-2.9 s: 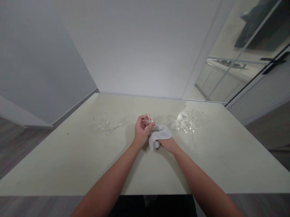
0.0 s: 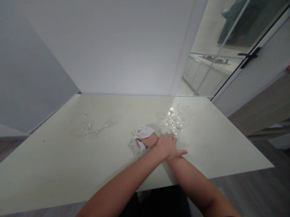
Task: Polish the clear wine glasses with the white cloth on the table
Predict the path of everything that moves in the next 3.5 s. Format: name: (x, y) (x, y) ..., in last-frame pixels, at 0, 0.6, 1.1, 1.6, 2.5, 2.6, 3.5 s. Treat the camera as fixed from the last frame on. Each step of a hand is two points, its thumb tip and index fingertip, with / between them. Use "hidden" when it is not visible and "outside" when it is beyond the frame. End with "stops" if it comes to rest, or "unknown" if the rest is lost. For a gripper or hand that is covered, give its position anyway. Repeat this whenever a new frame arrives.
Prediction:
white cloth: hidden hidden hidden (144, 135) (142, 132) (143, 132) (151, 130)
clear wine glass: (87, 126) (87, 126) (87, 126) (87, 126) (120, 118) (140, 123) (146, 126)
left hand: (189, 151)/(177, 140) (190, 151)/(178, 138) (190, 151)/(177, 139) (140, 127)/(128, 112) (130, 121)/(122, 113) (148, 129)/(141, 116) (146, 128)/(148, 117)

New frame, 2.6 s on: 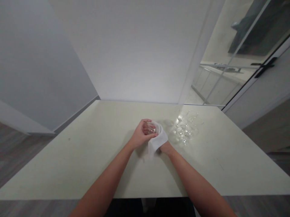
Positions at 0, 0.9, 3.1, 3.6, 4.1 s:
white cloth: (153, 137) (160, 136) stops
clear wine glass: (150, 128) (155, 132) stops
left hand: (157, 135)/(151, 122) (156, 134)/(157, 124) (153, 129)/(156, 128) (152, 131)/(152, 127) (155, 132)/(156, 127)

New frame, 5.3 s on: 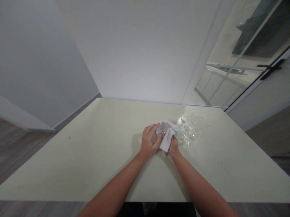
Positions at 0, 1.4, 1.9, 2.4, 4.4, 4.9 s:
white cloth: (168, 135) hidden hidden (168, 136) hidden (161, 137)
clear wine glass: (161, 132) (162, 135) (162, 135) (160, 133) (150, 138) (149, 138)
left hand: (160, 135)/(160, 124) (165, 141)/(163, 126) (164, 140)/(163, 126) (163, 138)/(161, 126) (155, 137)/(159, 128) (154, 138)/(158, 129)

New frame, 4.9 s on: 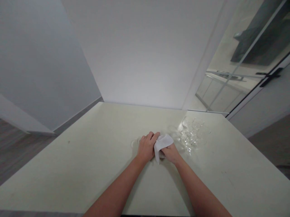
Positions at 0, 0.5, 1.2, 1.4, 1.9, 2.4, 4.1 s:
white cloth: (162, 143) (163, 143) (164, 143) (163, 143) (163, 143) (163, 143) (161, 150)
clear wine glass: (150, 143) (150, 143) (151, 143) (150, 143) (150, 143) (150, 142) (154, 135)
left hand: (155, 144)/(159, 134) (156, 144)/(159, 135) (154, 145)/(160, 135) (155, 146)/(160, 135) (155, 145)/(160, 135) (155, 146)/(160, 135) (158, 138)/(156, 131)

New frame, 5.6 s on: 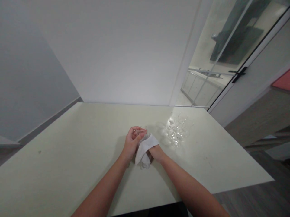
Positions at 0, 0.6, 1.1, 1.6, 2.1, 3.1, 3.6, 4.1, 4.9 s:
white cloth: (145, 148) (151, 146) (148, 148) (147, 148) (146, 148) (146, 153) (148, 147) (157, 143) (155, 143)
clear wine glass: (140, 134) (147, 135) (146, 134) (145, 134) (143, 134) (143, 135) (143, 135) (150, 135) (149, 136)
left hand: (145, 134)/(141, 130) (149, 136)/(151, 131) (143, 132)/(147, 130) (137, 128)/(146, 129) (147, 135)/(144, 130) (146, 137)/(142, 130) (144, 137)/(142, 129) (151, 140)/(152, 129) (149, 138)/(152, 131)
right hand: (143, 144)/(140, 144) (148, 138)/(145, 139) (143, 143)/(141, 140) (142, 143)/(138, 141) (142, 143)/(138, 136) (141, 145)/(137, 141) (144, 141)/(142, 135) (154, 137)/(152, 136) (155, 134)/(152, 133)

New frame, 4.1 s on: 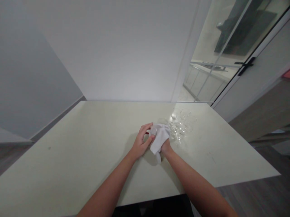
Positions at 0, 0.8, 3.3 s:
clear wine glass: (153, 131) (151, 132) (146, 133)

